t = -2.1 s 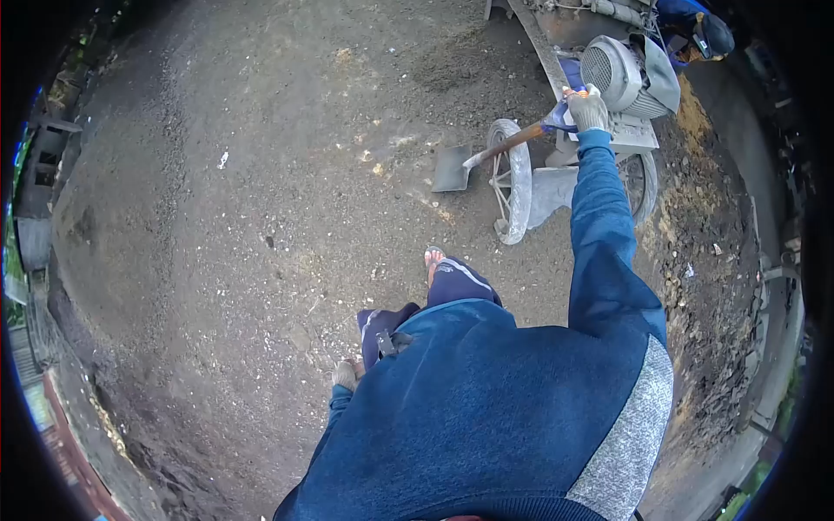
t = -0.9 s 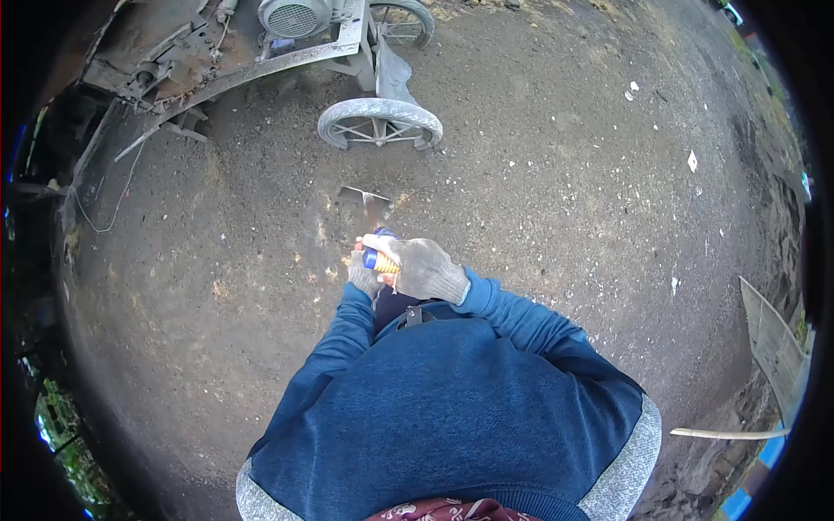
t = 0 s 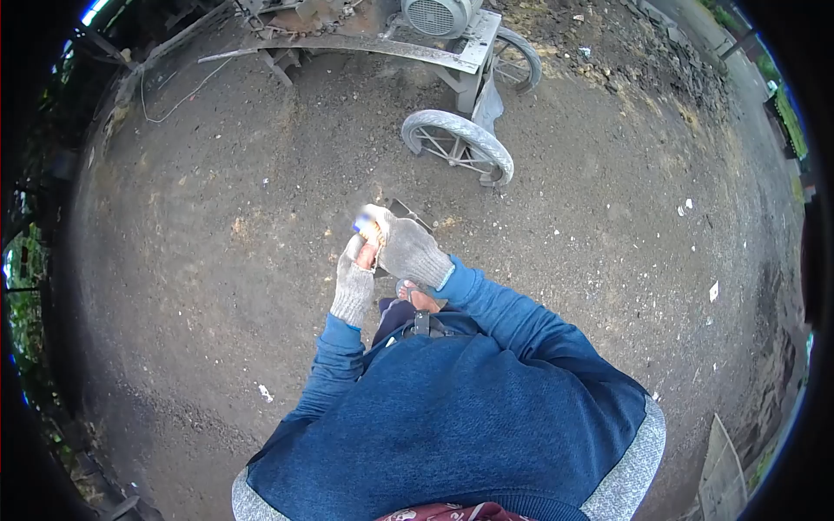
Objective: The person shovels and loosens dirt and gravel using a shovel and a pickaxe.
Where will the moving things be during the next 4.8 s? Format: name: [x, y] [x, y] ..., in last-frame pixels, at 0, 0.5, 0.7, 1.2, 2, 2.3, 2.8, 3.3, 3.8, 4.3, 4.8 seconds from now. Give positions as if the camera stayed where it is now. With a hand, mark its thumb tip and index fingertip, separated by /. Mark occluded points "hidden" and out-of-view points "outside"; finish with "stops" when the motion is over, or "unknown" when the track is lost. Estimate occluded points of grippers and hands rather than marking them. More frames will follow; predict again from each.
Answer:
shovel with wooden shaft and blue-orange D-handle: [387, 236] [429, 212] [447, 221] [459, 258] [412, 256] [411, 267] [412, 280] [494, 370] [568, 432] [567, 446] [569, 440]
left hand: [370, 240]/[377, 231] [435, 204]/[456, 210] [471, 238]/[480, 248] [475, 287]/[488, 298] [427, 270]/[438, 290] [423, 273]/[432, 290] [424, 285]/[428, 303] [500, 338]/[504, 351] [622, 427]/[656, 411] unknown
right hand: [373, 244]/[371, 213] [456, 226]/[472, 190] [508, 268]/[517, 249] [493, 302]/[487, 303] [433, 293]/[425, 296] [432, 308]/[427, 314] [511, 378]/[504, 381] [517, 387]/[538, 369] [571, 437]/[586, 433] [577, 466]/[588, 465] [581, 475]/[590, 473]

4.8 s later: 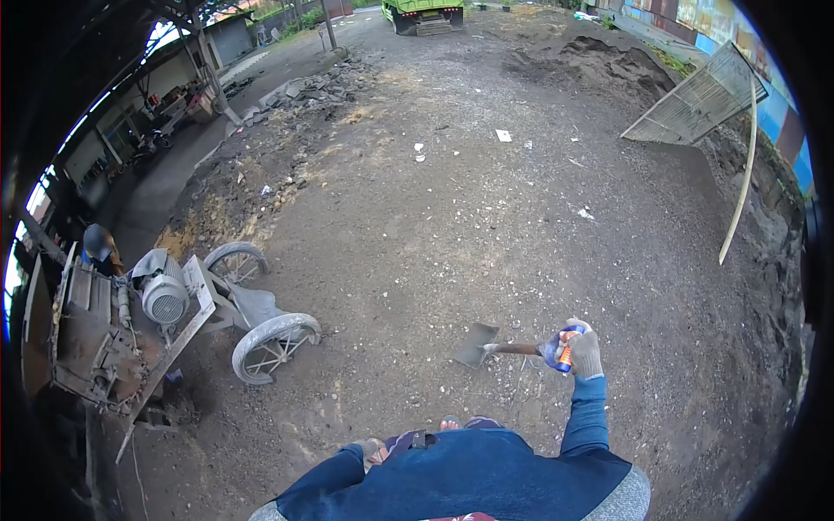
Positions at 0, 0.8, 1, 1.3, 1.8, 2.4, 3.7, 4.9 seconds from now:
shovel with wooden shaft and blue-orange D-handle: [515, 349] [490, 348] [487, 350] [480, 350] [467, 352] [456, 357] [526, 378] [614, 304]
left hand: [379, 447]/[377, 447] [367, 432]/[365, 434] [359, 454]/[353, 450] [356, 460]/[349, 456] [350, 447]/[345, 443] [338, 455]/[335, 453] [504, 377]/[517, 383] [629, 292]/[632, 298]
right hand: [565, 335]/[570, 322] [533, 325]/[537, 313] [528, 330]/[533, 318] [520, 332]/[527, 318] [504, 332]/[511, 319] [495, 341]/[504, 326] [526, 403]/[536, 381] [686, 390]/[684, 395]

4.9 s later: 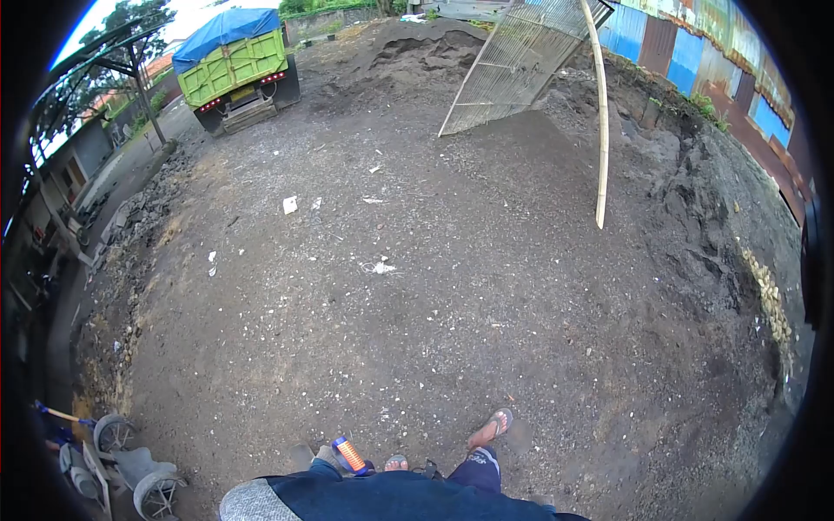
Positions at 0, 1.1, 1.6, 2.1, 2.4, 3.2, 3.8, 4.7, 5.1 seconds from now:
shovel with wooden shaft and blue-orange D-handle: [331, 458] [432, 376] [440, 376] [448, 383] [460, 380] [454, 405] [417, 432] outside outside
left hand: [362, 430]/[372, 434] [444, 368]/[439, 375] [452, 365]/[445, 373] [450, 368]/[457, 375] [461, 374]/[470, 376] [462, 472]/[457, 462] [367, 503]/[370, 502] outside outside
right hand: [525, 497]/[528, 498] [542, 317]/[545, 317] [460, 9]/outside [451, 63]/[454, 50] [500, 258]/[501, 256] [508, 271]/[511, 271] [503, 277]/[506, 277] [389, 385]/[391, 382] [340, 420]/[341, 417]

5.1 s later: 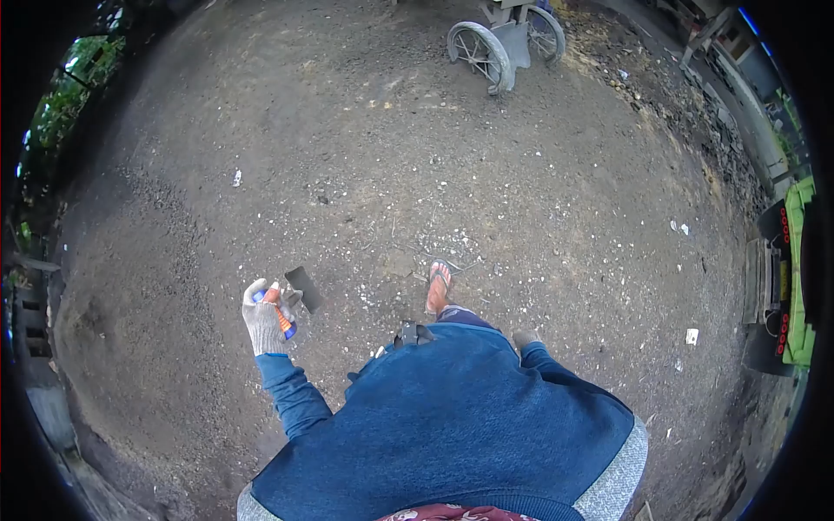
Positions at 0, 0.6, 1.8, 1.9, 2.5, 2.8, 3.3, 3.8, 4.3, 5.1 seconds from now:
shovel with wooden shaft and blue-orange D-handle: [288, 301] [258, 192] [325, 8] [322, 12] [294, 14] [276, 59] [320, 39] [328, 32] [288, 35] [110, 194]
left hand: [275, 289]/[265, 284] [233, 172]/[229, 178] outside outside [245, 32]/[247, 35] [212, 80]/[216, 79] [273, 49]/[276, 50] [271, 50]/[273, 50] [240, 33]/[235, 38] [124, 148]/[127, 146]
right hand: [515, 336]/[516, 337] [445, 154]/[449, 158] [350, 26]/[346, 33] [346, 29]/[345, 34] [313, 14]/[314, 16] [272, 65]/[271, 67] [325, 43]/[324, 44] [330, 35]/[328, 38] [289, 35]/[287, 36] [118, 229]/[120, 229]

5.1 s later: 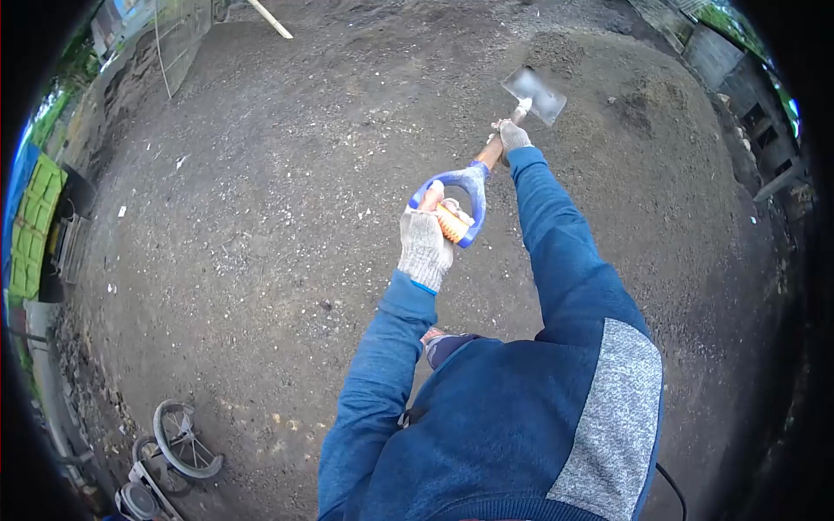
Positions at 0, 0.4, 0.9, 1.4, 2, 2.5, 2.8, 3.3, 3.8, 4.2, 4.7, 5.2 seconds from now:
shovel with wooden shaft and blue-orange D-handle: [499, 141] [415, 316] [300, 502] [390, 505] [307, 520] outside outside [380, 327] [452, 251] [354, 437] outside outside
left hand: [430, 194]/[437, 208] [363, 360]/[366, 359] outside [489, 508]/[479, 501] outside outside outside [351, 421]/[365, 421] [419, 320]/[411, 316] [377, 484]/[378, 482] outside outside
right hand: [494, 130]/[491, 132] [414, 295]/[416, 299] [295, 483]/[295, 480] [408, 500]/[409, 497] [314, 509]/[315, 506] [323, 520]/[327, 520] outside [371, 297]/[377, 303] [436, 226]/[433, 231] [354, 416]/[358, 414] [358, 483]/[355, 475] [355, 403]/[354, 397]

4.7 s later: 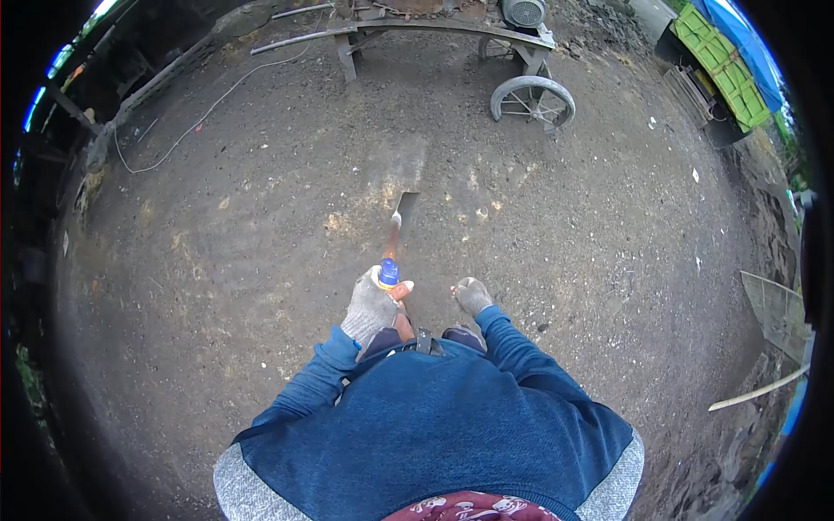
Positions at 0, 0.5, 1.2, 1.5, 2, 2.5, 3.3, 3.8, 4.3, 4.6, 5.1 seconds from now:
shovel with wooden shaft and blue-orange D-handle: [394, 240] [330, 219] [424, 179] [458, 159] [490, 106] [485, 77] [474, 87] [384, 84] [318, 191] [331, 132] [354, 124]
left hand: [407, 286]/[390, 284] [292, 217]/[291, 227] [413, 181]/[419, 191] [447, 166]/[458, 172] [490, 126]/[488, 130] [481, 106]/[483, 108] [464, 60]/[478, 69] [282, 108]/[291, 114] [250, 252]/[266, 250] [276, 162]/[286, 163] [301, 173]/[312, 176]
right hand: [456, 289]/[462, 292] [503, 335]/[507, 338] [452, 168]/[463, 146] [497, 141]/[501, 125] [543, 120]/[548, 112] [521, 78]/[529, 78] [475, 94]/[471, 99] [406, 93]/[411, 95] [314, 200]/[316, 203] [333, 136]/[333, 138] [358, 124]/[358, 132]

